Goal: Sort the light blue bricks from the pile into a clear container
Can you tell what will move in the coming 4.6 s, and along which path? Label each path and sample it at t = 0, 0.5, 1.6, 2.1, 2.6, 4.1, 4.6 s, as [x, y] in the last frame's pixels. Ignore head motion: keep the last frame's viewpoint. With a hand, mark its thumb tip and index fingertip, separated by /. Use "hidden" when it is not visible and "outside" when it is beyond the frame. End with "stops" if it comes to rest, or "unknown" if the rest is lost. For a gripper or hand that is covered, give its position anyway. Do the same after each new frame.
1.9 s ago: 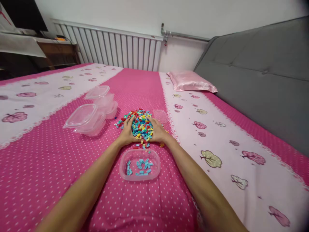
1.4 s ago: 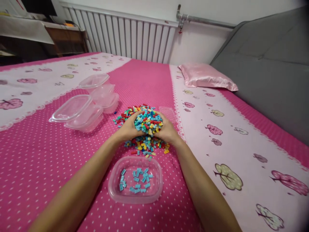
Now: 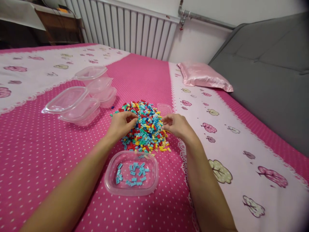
left hand: [138, 119]/[138, 119] [138, 120]/[138, 119] [140, 114]/[146, 121] [128, 111]/[131, 113] [123, 111]/[123, 113] [134, 113]/[147, 117] [132, 113]/[141, 114]
right hand: [162, 127]/[160, 123] [159, 132]/[157, 127] [142, 126]/[138, 119] [168, 119]/[164, 114] [167, 125]/[165, 121] [148, 118]/[143, 114] [162, 113]/[157, 106]

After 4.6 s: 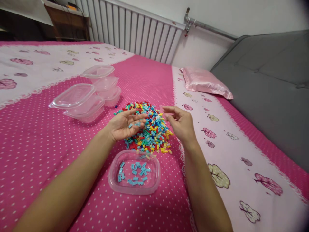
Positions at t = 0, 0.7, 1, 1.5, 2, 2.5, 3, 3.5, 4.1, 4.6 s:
handful of light blue bricks: [134, 125] hidden hidden hidden hidden [131, 123] [139, 126] [129, 121] hidden hidden
left hand: [137, 113]/[146, 114] [127, 110]/[121, 111] [127, 111]/[121, 112] [127, 111]/[122, 112] [127, 110]/[123, 112] [135, 114]/[142, 114] [142, 116]/[152, 119] [133, 113]/[136, 113] [128, 109]/[123, 112] [128, 110]/[124, 112]
right hand: [166, 115]/[162, 108] [171, 129]/[167, 127] [168, 132]/[164, 129] [169, 133]/[164, 131] [169, 130]/[167, 128] [160, 120]/[161, 116] [152, 121]/[149, 114] [166, 116]/[162, 112] [163, 124]/[156, 115] [160, 124]/[154, 119]

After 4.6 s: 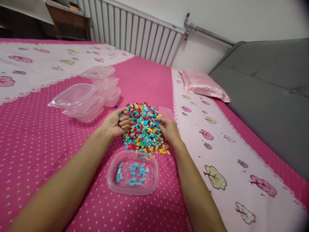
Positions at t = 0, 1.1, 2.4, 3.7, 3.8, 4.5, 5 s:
handful of light blue bricks: hidden [132, 122] [141, 127] [132, 142] [135, 147] [135, 176] [135, 176]
left hand: [127, 111]/[124, 113] [135, 115]/[143, 115] [141, 116]/[149, 116] [139, 128]/[146, 140] [143, 135]/[151, 148] [108, 145]/[110, 138] [107, 145]/[111, 138]
right hand: [159, 125]/[154, 120] [159, 118]/[159, 114] [151, 124]/[143, 109] [165, 122]/[158, 116] [164, 123]/[158, 116] [157, 133]/[152, 129] [193, 191]/[199, 177]

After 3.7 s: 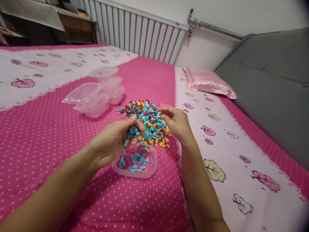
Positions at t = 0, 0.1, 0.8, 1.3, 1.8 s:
handful of light blue bricks: [133, 133] [135, 138] [135, 163] stops
left hand: [137, 119]/[142, 129] [140, 125]/[146, 135] [112, 136]/[113, 130] stops
right hand: [163, 116]/[157, 110] [162, 116]/[156, 111] [155, 126]/[150, 122] [190, 180]/[196, 169] [190, 176]/[195, 167]

